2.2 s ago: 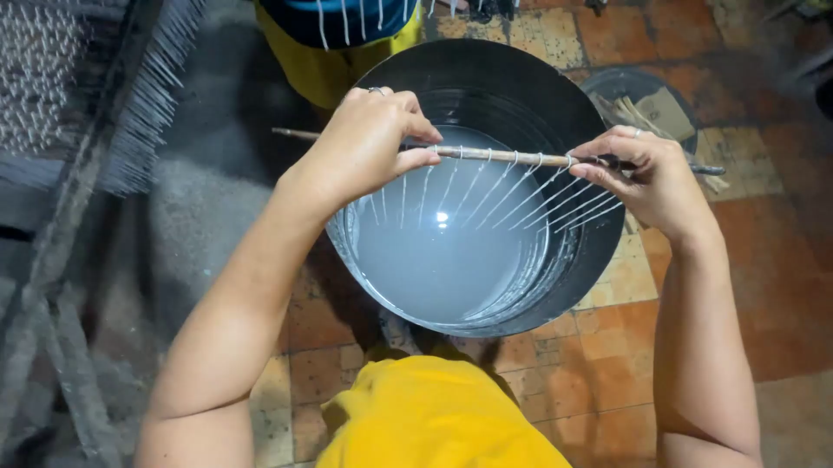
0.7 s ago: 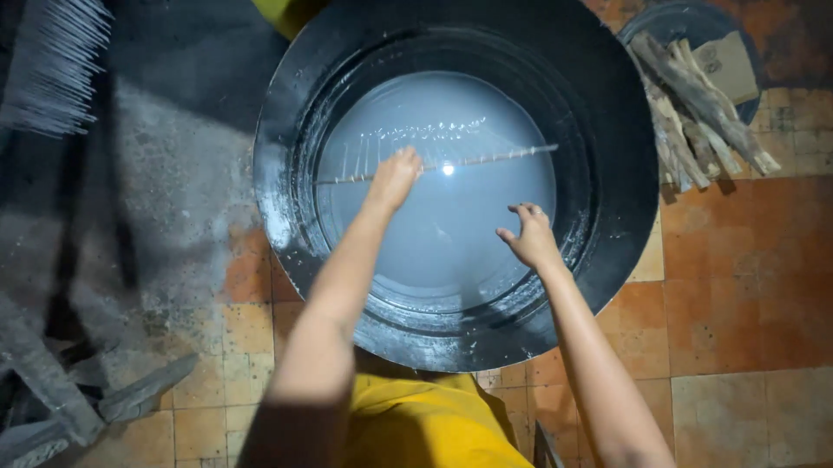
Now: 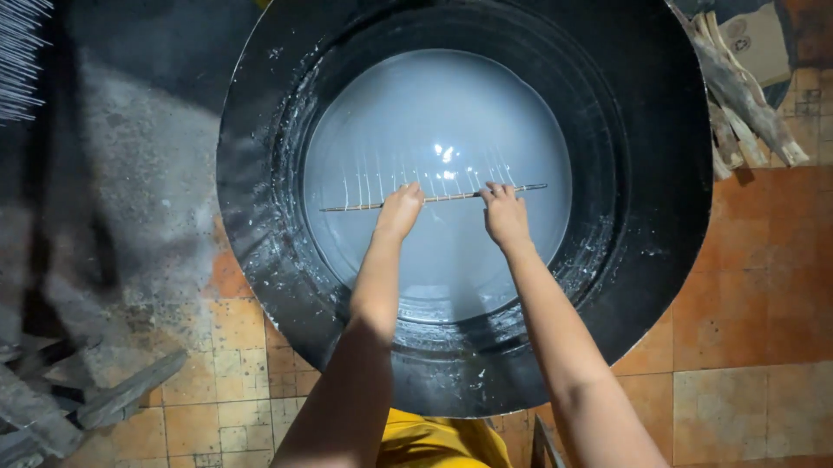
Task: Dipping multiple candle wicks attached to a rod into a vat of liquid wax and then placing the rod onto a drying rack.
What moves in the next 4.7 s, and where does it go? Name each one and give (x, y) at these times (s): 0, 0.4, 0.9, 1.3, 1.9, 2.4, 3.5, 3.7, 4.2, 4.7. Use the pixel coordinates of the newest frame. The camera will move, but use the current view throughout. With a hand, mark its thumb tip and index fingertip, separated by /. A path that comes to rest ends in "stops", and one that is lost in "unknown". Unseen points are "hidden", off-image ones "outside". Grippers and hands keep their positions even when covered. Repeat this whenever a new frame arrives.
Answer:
wooden rod with many wicks: (436, 199) (434, 196) (431, 199) (430, 199) (442, 190) (508, 327) outside outside (529, 406) (461, 185)
left hand: (419, 202)/(415, 205) (419, 200)/(414, 203) (416, 202)/(410, 205) (415, 203)/(410, 205) (422, 190)/(409, 193) (467, 334)/(440, 309) outside outside (466, 401)/(471, 390) (425, 190)/(417, 188)
right hand: (488, 212)/(482, 194) (479, 191)/(480, 194) (474, 193)/(476, 196) (473, 196)/(476, 198) (516, 191)/(519, 184) (793, 380)/(830, 330) outside outside outside/(741, 438) (551, 193)/(556, 184)

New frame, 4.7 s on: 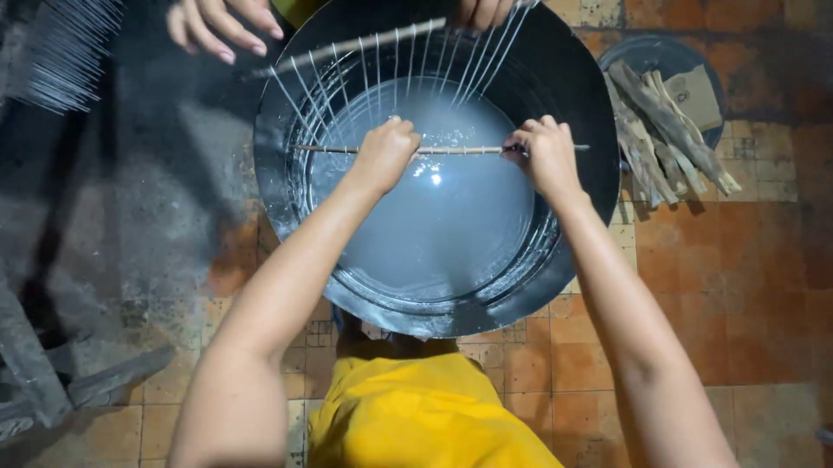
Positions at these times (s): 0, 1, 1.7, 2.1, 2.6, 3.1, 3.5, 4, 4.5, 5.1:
wooden rod with many wicks: (440, 151) (415, 210) (426, 160) (448, 129) (461, 142) (453, 162) (458, 175) (484, 192) (444, 144) (424, 218)
left hand: (413, 156)/(408, 153) (392, 203)/(394, 207) (407, 166)/(398, 161) (421, 138)/(405, 126) (391, 145)/(378, 86) (325, 176)/(322, 151) (331, 195)/(327, 168) (440, 213)/(441, 192) (409, 153)/(406, 144) (403, 220)/(400, 219)
right hand: (505, 158)/(508, 150) (453, 217)/(454, 212) (484, 161)/(487, 155) (527, 151)/(531, 128) (571, 155)/(568, 139) (578, 173)/(576, 160) (576, 185)/(573, 168) (576, 206)/(575, 190) (497, 153)/(508, 141) (458, 222)/(462, 218)

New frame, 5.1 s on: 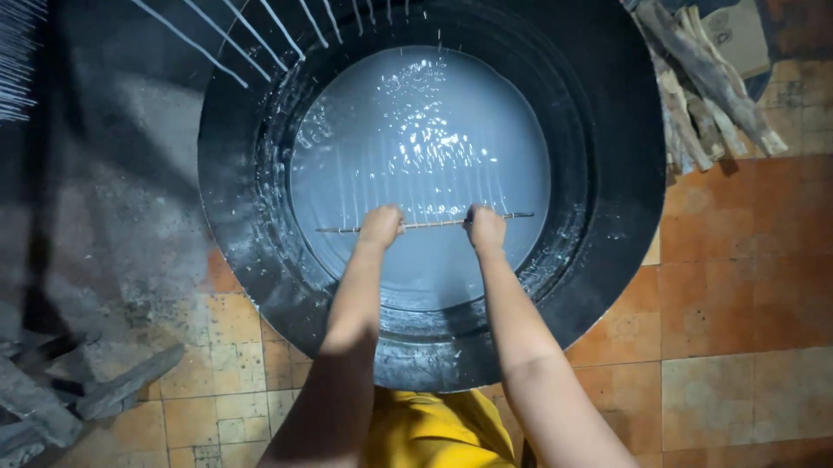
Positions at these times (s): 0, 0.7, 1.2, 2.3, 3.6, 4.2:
wooden rod with many wicks: (427, 224) (419, 223) (433, 208) (471, 372) (429, 187) (413, 230)
left hand: (403, 229)/(399, 228) (392, 220)/(389, 219) (400, 210)/(392, 203) (397, 355)/(382, 345) (395, 189)/(388, 182) (389, 230)/(386, 228)
right hand: (465, 225)/(470, 220) (459, 225)/(462, 221) (514, 223)/(520, 213) (639, 428)/(647, 389) (475, 192)/(487, 181) (447, 233)/(451, 228)

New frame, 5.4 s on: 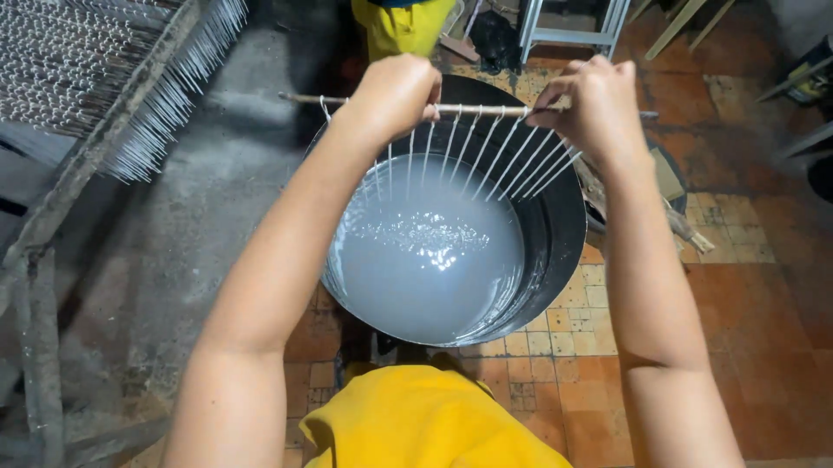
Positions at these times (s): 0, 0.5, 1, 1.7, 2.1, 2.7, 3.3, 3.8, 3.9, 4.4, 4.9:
wooden rod with many wicks: (469, 109) (464, 129) (445, 154) (427, 227) (427, 239) (445, 150) (451, 150) (452, 158) (446, 155) (345, 127) outside
left hand: (439, 124)/(431, 110) (431, 142)/(427, 127) (419, 162)/(414, 156) (409, 233)/(407, 229) (408, 242)/(406, 241) (424, 158)/(419, 150) (427, 159)/(423, 148) (422, 166)/(418, 156) (420, 163)/(414, 154) (311, 146)/(299, 141) outside
right hand: (532, 123)/(535, 107) (533, 149)/(540, 131) (480, 166)/(486, 155) (456, 231)/(459, 227) (456, 244)/(458, 238) (493, 158)/(496, 150) (572, 151)/(568, 144) (556, 163)/(560, 157) (556, 158)/(565, 147) (440, 221)/(442, 218) (173, 363)/(163, 345)

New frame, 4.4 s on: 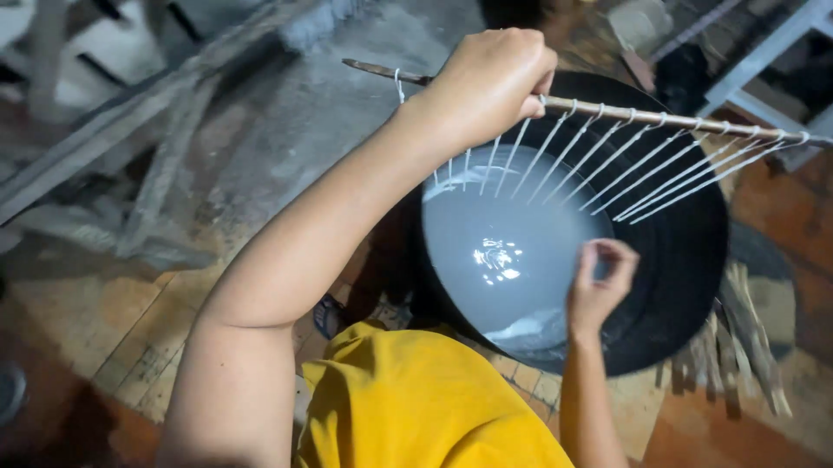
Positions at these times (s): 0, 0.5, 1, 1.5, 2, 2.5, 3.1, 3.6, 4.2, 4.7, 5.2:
wooden rod with many wicks: (592, 110) (199, 32) outside outside outside outside outside outside outside stops
left hand: (537, 111)/(531, 100) (154, 48)/(143, 30) outside outside outside (2, 103)/(3, 109) (13, 105)/(12, 113) (12, 108)/(10, 116) outside outside outside
right hand: (593, 246)/(598, 245) (284, 232)/(282, 212) (188, 220)/(186, 212) (171, 127)/(154, 121) (65, 118)/(54, 113) (43, 120)/(38, 113) (39, 119)/(38, 118) outside outside outside (224, 1)/outside

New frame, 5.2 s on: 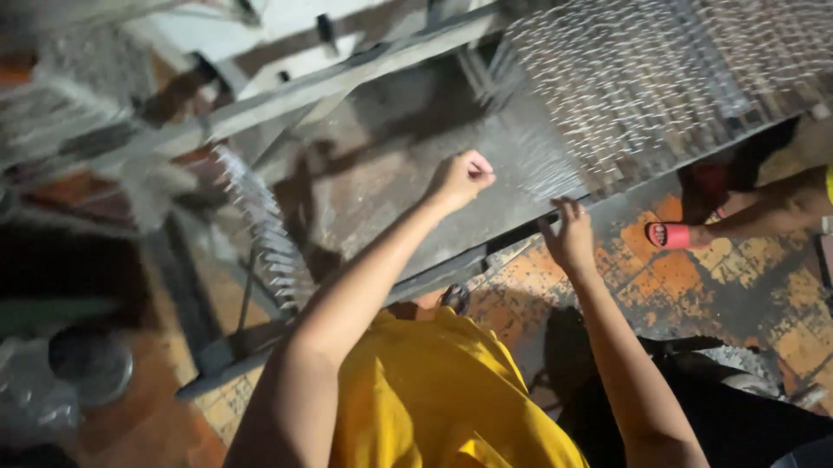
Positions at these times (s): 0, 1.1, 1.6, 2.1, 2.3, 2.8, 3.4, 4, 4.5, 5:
wooden rod with five wicks: hidden (544, 110) (583, 98) (761, 121) outside outside outside outside outside outside
left hand: (490, 181)/(488, 173) (568, 131)/(549, 133) (597, 115)/(577, 111) (753, 144)/(754, 120) (788, 259)/(800, 245) outside outside outside outside (714, 459)/(712, 463)
right hand: (539, 223)/(552, 202) (592, 180)/(599, 148) (630, 162)/(633, 132) outside outside outside outside outside outside outside

